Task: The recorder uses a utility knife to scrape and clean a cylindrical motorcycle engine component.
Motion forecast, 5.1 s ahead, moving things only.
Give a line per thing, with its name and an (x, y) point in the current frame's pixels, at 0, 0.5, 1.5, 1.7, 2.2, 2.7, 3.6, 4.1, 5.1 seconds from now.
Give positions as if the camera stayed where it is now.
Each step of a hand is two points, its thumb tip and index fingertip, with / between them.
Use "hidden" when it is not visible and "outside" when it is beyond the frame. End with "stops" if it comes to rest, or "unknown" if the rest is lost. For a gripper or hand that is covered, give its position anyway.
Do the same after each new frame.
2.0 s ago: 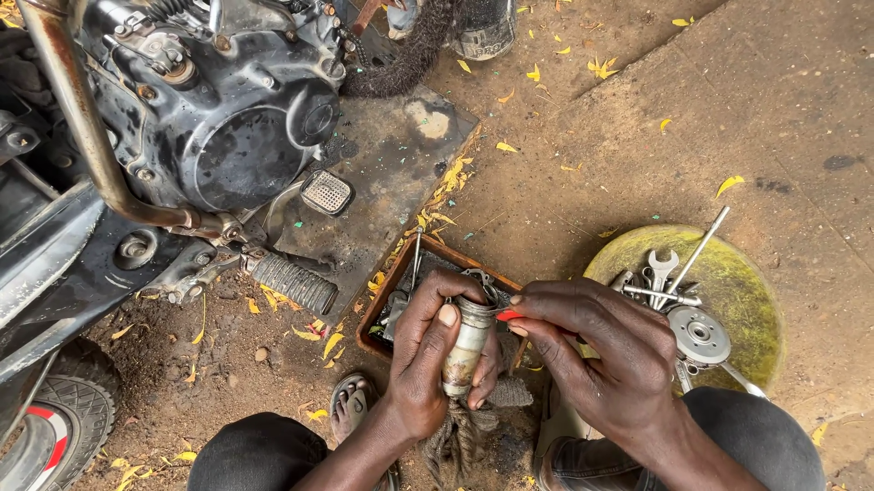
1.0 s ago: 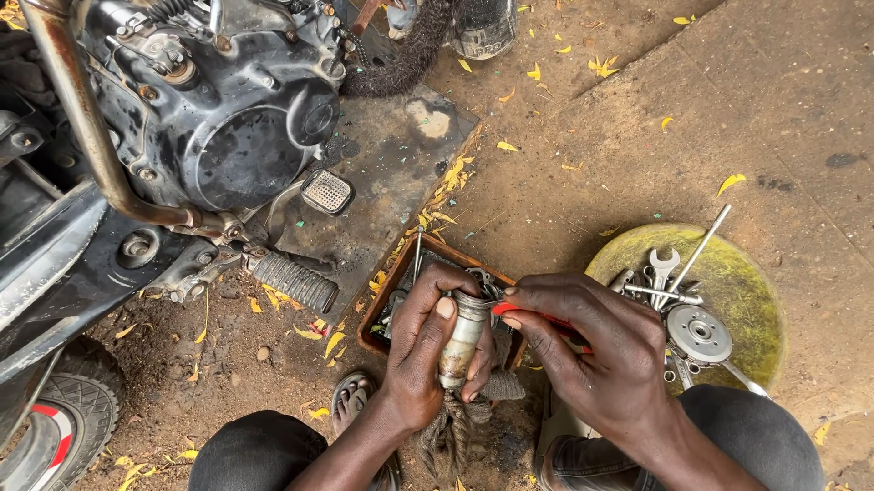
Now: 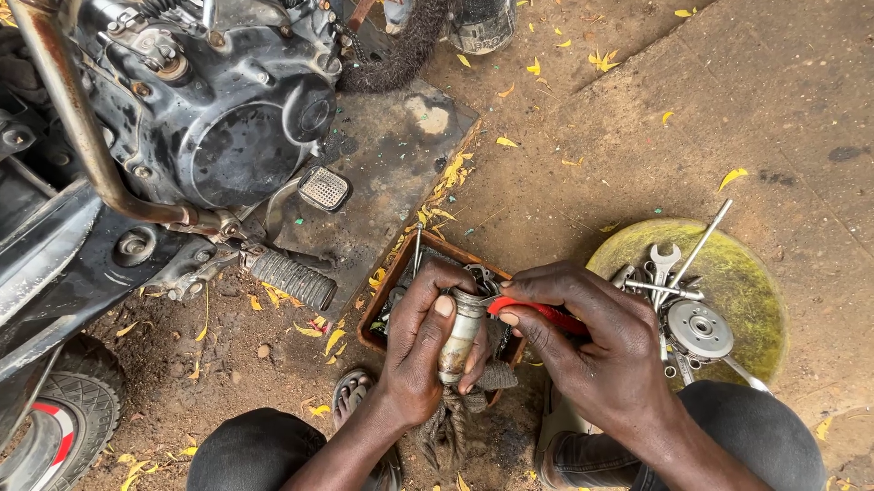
metal cylindrical engine part: (459, 337) (462, 337) (472, 331) (478, 336) (486, 344) (495, 350) (476, 335) stops
red utility knife: (538, 312) (539, 313) (583, 325) (574, 342) (614, 321) (603, 341) (610, 328) (589, 332) (592, 288)
dirty brown rag: (453, 423) (449, 420) (448, 423) (445, 427) (420, 433) (418, 435) (413, 427) (416, 424) (406, 427)
left hand: (443, 297)/(475, 296) (449, 300)/(480, 298) (461, 291)/(487, 293) (471, 297)/(498, 303) (469, 290)/(519, 327) (471, 290)/(536, 333) (436, 266)/(523, 318) (435, 259)/(531, 310) (497, 319)/(511, 308)
right hand: (510, 318)/(516, 291) (513, 322)/(516, 293) (525, 315)/(533, 286) (516, 320)/(515, 295) (534, 341)/(529, 321) (542, 313)/(553, 304) (534, 330)/(533, 325) (553, 278)/(554, 288) (542, 262)/(550, 242)

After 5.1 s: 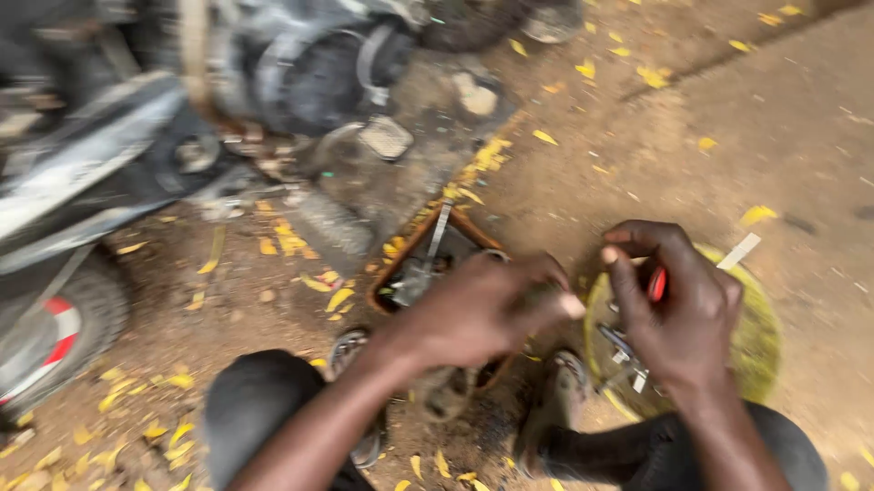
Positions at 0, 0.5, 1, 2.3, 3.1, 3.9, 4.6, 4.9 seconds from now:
metal cylindrical engine part: (535, 303) hidden hidden (472, 178) (446, 247) (468, 269) (477, 285) (477, 288)
red utility knife: (657, 284) (612, 227) (597, 198) (627, 237) (641, 249) (569, 290) (572, 299) (585, 300)
dirty brown rag: (448, 387) (460, 312) hidden (467, 323) (532, 304) hidden hidden hidden
left hand: (570, 295)/(567, 290) (607, 417)/(597, 386) (583, 408)/(582, 379) (461, 124)/(503, 107) (394, 185)/(488, 175) (418, 202)/(506, 210) (437, 208)/(520, 239) (445, 216)/(526, 248)
right hand: (608, 249)/(620, 231) (578, 229)/(593, 208) (571, 205)/(586, 188) (593, 207)/(600, 179) (603, 249)/(605, 185) (570, 294)/(573, 245) (564, 300)/(567, 256) (568, 302)/(576, 258)

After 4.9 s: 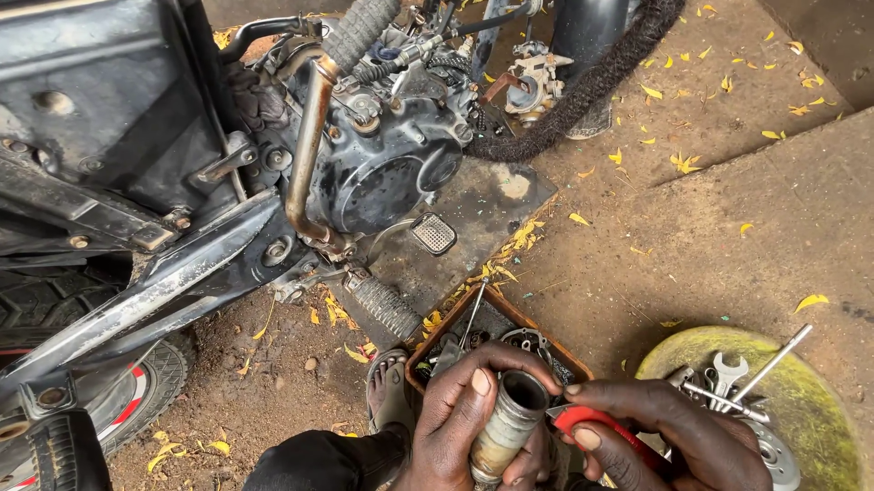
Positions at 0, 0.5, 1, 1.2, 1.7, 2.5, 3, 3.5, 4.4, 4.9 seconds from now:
red utility knife: (601, 428) (604, 441) (615, 442) (616, 444) (620, 449) (618, 454) stops
left hand: (480, 369)/(546, 389) (494, 371)/(552, 397) (490, 374)/(550, 399) (493, 378)/(551, 403) (489, 381)/(551, 408) (491, 383)/(552, 414) (491, 381)/(551, 414) (483, 376)/(547, 411) (488, 383)/(545, 417) (489, 381)/(547, 415)
right hand: (586, 429)/(591, 388) (584, 442)/(587, 403) (588, 446)/(592, 406) (586, 449)/(592, 410) (586, 450)/(590, 413) (582, 452)/(589, 414) (583, 455)/(585, 417) stops

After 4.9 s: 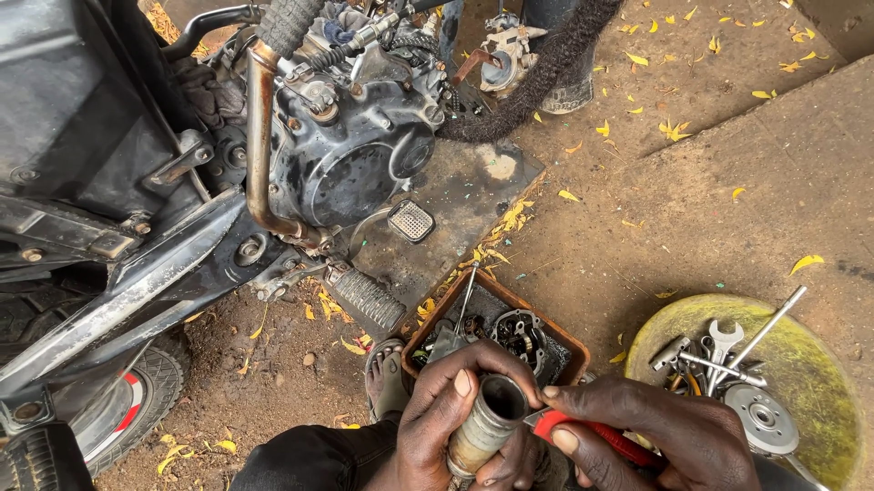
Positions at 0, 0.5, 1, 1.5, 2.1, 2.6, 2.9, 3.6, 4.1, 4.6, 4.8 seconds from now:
metal cylindrical engine part: (485, 427) (485, 419) (488, 416) (485, 405) (488, 409) (489, 409) (489, 409) (486, 400) (495, 403) (501, 410) (500, 410)
red utility knife: (595, 434) (587, 427) (584, 426) (597, 410) (586, 410) (578, 413) (565, 409) (561, 388) (596, 439) (601, 430) (607, 423)
left hand: (460, 370)/(524, 400) (455, 365)/(521, 387) (459, 369)/(521, 377) (453, 353)/(515, 363) (452, 353)/(518, 366) (454, 350)/(520, 366) (454, 347)/(520, 365) (447, 342)/(511, 349) (457, 350)/(514, 351) (468, 359)/(519, 358) (468, 359)/(519, 358)
right hand: (564, 437)/(562, 402) (561, 426)/(558, 394) (558, 424)/(554, 393) (561, 398)/(573, 369) (535, 415)/(548, 393) (530, 410)/(529, 393) (539, 418)/(531, 398) (528, 386)/(539, 368) (539, 378)/(544, 354) stops

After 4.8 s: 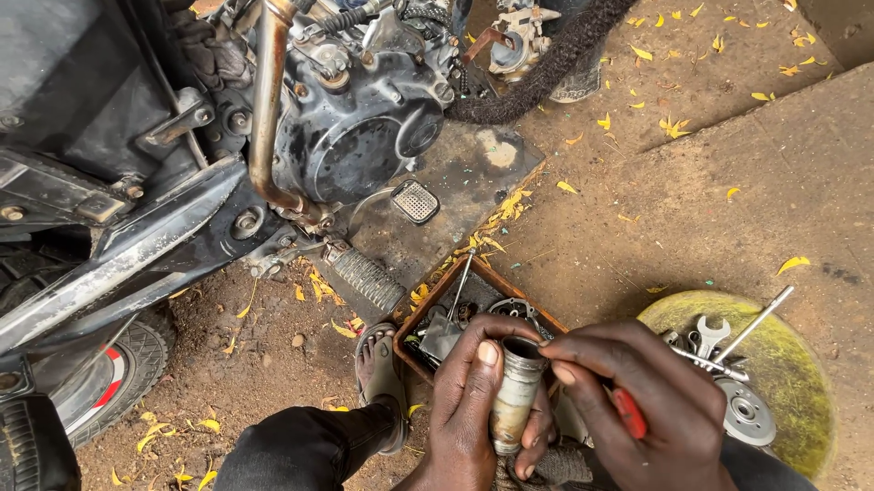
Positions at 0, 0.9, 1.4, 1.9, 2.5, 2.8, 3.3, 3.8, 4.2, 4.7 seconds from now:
metal cylindrical engine part: (516, 396) (514, 375) hidden hidden (472, 327) (466, 328) (468, 326) (459, 325) (469, 335) (504, 393)
red utility knife: (628, 412) (602, 391) (569, 326) (555, 340) (539, 355) (555, 361) (556, 367) (543, 361) (554, 375) (585, 396)
dirty brown rag: (535, 471) (528, 451) hidden hidden (486, 444) (481, 444) (471, 448) (468, 451) (468, 463) (510, 472)
left hand: (486, 342)/(536, 343) (518, 337)/(535, 329) (435, 309)/(438, 292) unknown
right hand: (556, 363)/(560, 340) (604, 349)/(572, 319) (562, 329)/(551, 318) unknown

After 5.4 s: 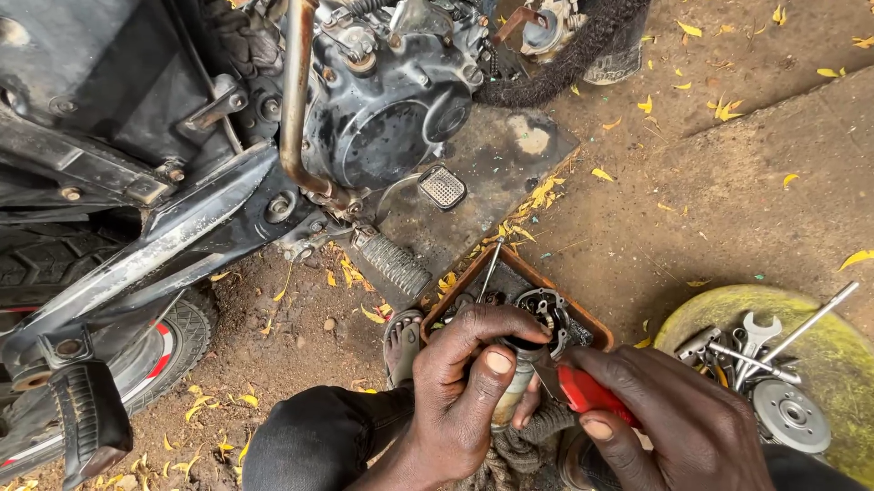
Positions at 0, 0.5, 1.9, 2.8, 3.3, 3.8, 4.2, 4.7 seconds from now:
metal cylindrical engine part: (516, 382) (515, 380) (507, 368) (526, 375) (524, 374) (514, 367) (517, 354) (513, 204)
red utility knife: (593, 393) (590, 393) (558, 353) (619, 370) (625, 357) (596, 347) (620, 331) (647, 231)
dirty brown rag: (513, 453) (516, 449) (528, 453) (547, 455) (549, 457) (547, 461) (538, 467) (539, 359)
left hand: (502, 351)/(537, 335) (504, 352)/(531, 331) (481, 339)/(507, 319) (506, 362)/(524, 333) (513, 364)/(523, 332) (515, 362)/(516, 323) (542, 360)/(506, 299) (512, 210)/(507, 169)
right hand: (586, 407)/(590, 352) (577, 407)/(595, 349) (543, 367)/(550, 338) (549, 348)/(556, 334) (542, 367)/(554, 338) (551, 337)/(546, 335) (578, 326)/(574, 321) (633, 193)/(609, 197)

